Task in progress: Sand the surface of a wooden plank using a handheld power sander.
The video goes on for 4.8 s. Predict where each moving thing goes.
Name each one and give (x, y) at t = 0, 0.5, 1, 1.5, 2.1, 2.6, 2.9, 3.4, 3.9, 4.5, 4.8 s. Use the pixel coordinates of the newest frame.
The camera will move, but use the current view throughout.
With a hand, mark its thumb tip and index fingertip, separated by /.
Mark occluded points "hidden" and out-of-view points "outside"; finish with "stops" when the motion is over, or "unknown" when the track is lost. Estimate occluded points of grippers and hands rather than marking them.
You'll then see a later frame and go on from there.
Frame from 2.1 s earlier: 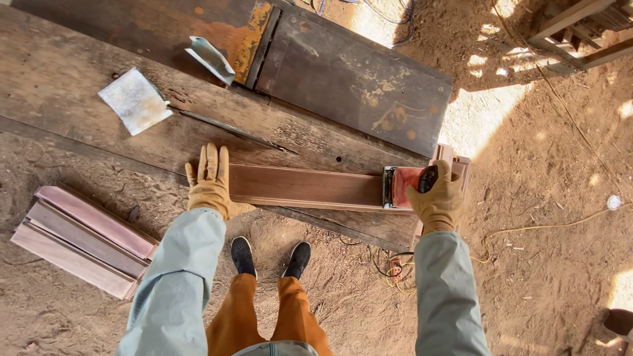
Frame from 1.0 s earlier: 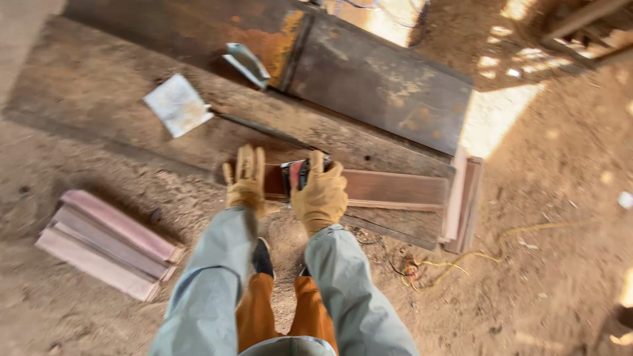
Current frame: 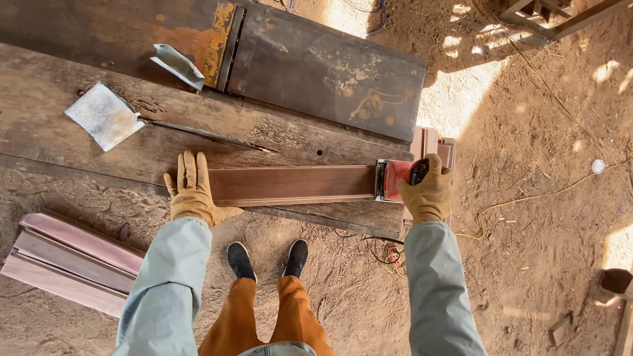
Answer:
red handheld power sander: (399, 180) (340, 184) (274, 181) (369, 173) (391, 175) (322, 179) (264, 184) (303, 183) (399, 178) (362, 181) (316, 180)
reddish-brown wooden plank: hidden hidden hidden hidden hidden hidden (320, 186) (312, 188) (309, 189) stops
right hand: (403, 179)/(422, 160) (340, 181)/(357, 159) (265, 174)/(281, 163) (372, 170)/(392, 148) (396, 175)/(412, 154) (321, 178)/(336, 153) (254, 175)/(274, 160) (296, 176)/(318, 161) (404, 177)/(422, 155) (362, 183)/(380, 157) (316, 179)/(331, 156)

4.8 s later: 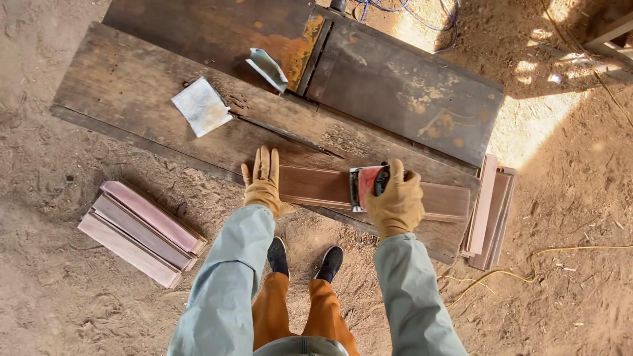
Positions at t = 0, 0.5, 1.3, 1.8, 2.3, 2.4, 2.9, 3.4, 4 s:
red handheld power sander: (370, 186) (301, 178) (370, 190) (454, 207) (449, 206) (435, 202) (341, 189) (287, 176) (426, 201)
reddish-brown wooden plank: (356, 193) (361, 193) (342, 191) (353, 196) (353, 199) (350, 196) (344, 196) (343, 191) (349, 193)
left hand: (295, 210)/(269, 149) (285, 203)/(265, 148) (287, 209)/(263, 149) (290, 211)/(265, 153) (290, 212)/(264, 154) (291, 211)/(263, 154) (279, 211)/(258, 151) (278, 209)/(258, 149) (290, 209)/(265, 151)
right hand: (370, 185)/(390, 165) (293, 168)/(314, 161) (368, 182)/(391, 171) (459, 205)/(482, 188) (451, 207)/(475, 188) (436, 203)/(461, 184) (341, 187)/(361, 167) (282, 173)/(298, 160) (428, 196)/(453, 181)

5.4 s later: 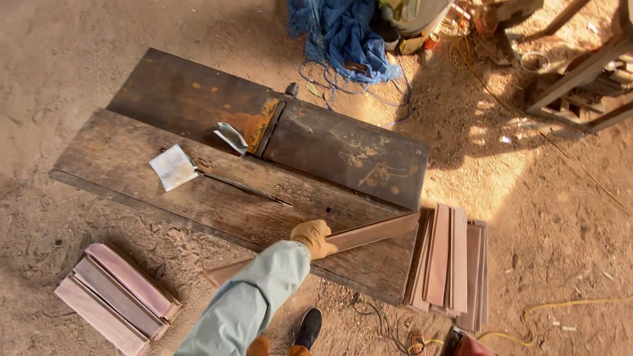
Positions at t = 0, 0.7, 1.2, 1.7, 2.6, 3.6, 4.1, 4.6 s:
red handheld power sander: hidden hidden (428, 267) (369, 218) (308, 201) (396, 216) (348, 204) (272, 195)
reddish-brown wooden plank: (331, 243) (319, 222) (313, 222) (312, 208) (290, 206) (310, 209) (301, 205) (302, 206)
left hand: (333, 252)/(323, 240) (315, 224)/(313, 234) (269, 223)/(249, 186) (264, 233)/(252, 190) (255, 232)/(245, 180) stops

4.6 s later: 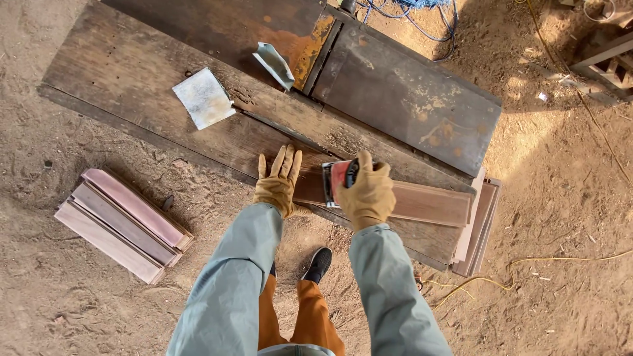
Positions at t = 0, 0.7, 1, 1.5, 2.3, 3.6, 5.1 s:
red handheld power sander: (341, 182) (435, 200) (467, 212) (452, 209) (349, 187) (459, 209) (352, 179)
reddish-brown wooden plank: (371, 196) (371, 197) (377, 200) (371, 199) (359, 194) (369, 198) (358, 191)
left hand: (314, 218)/(298, 152) (314, 219)/(302, 154) (314, 219)/(302, 155) (313, 218)/(298, 155) (289, 206)/(297, 156) (288, 207)/(294, 154) (282, 188)/(287, 150)
right hand: (344, 175)/(360, 162) (440, 202)/(462, 182) (472, 213)/(497, 195) (454, 210)/(479, 191) (346, 177)/(365, 173) (462, 212)/(490, 192) (354, 176)/(372, 155)

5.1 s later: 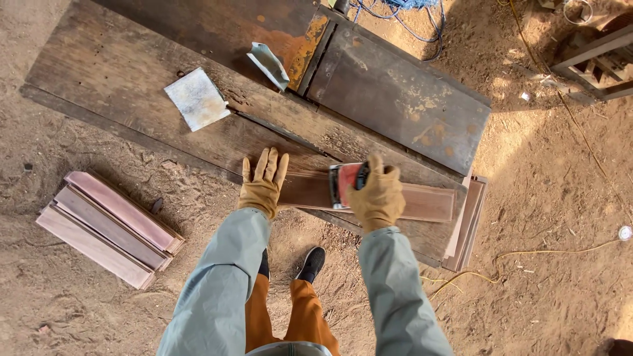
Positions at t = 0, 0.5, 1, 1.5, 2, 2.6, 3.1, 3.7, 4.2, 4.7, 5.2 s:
red handheld power sander: (349, 184) (352, 186) (445, 201) (441, 201) (374, 193) (315, 189) (404, 196) (449, 207) (397, 198) (326, 189) (340, 187)
left hand: (278, 193)/(283, 155) (295, 212)/(284, 156) (296, 217)/(287, 157) (294, 222)/(287, 159) (298, 218)/(285, 157) (290, 221)/(279, 157) (300, 217)/(281, 157) (296, 219)/(281, 157) (293, 217)/(278, 156) (292, 217)/(275, 155) (283, 211)/(274, 154)
right hand: (351, 180)/(369, 159) (351, 179)/(370, 166) (450, 203)/(473, 184) (443, 203)/(466, 181) (374, 194)/(395, 169) (315, 189)/(331, 169) (406, 196)/(430, 175) (452, 209)/(477, 190) (398, 198)/(419, 177) (329, 188)/(346, 169) (344, 182)/(360, 161)

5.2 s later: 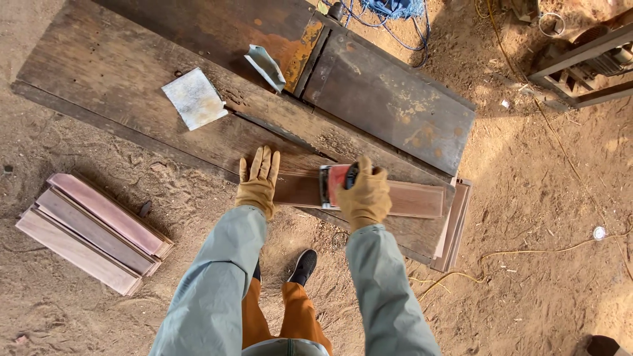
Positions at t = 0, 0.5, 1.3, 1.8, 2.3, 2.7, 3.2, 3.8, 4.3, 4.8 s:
red handheld power sander: (339, 185) (431, 195) (353, 186) (314, 179) (414, 193) (446, 200) (418, 195) (338, 186) (307, 181) (392, 183)
left hand: (282, 208)/(274, 152) (282, 207)/(278, 150) (272, 191)/(278, 153) (276, 201)/(275, 150) (295, 212)/(279, 150) (296, 212)/(279, 150) (296, 210)/(278, 150) (288, 211)/(277, 150) (285, 212)/(275, 151) (297, 212)/(279, 152)
right hand: (344, 180)/(359, 161) (437, 196)/(458, 178) (356, 184)/(373, 164) (314, 178)/(331, 157) (416, 194)/(440, 175) (450, 203)/(474, 186) (420, 195)/(441, 177) (340, 184)/(357, 162) (309, 179)/(326, 156) (395, 183)/(418, 162)

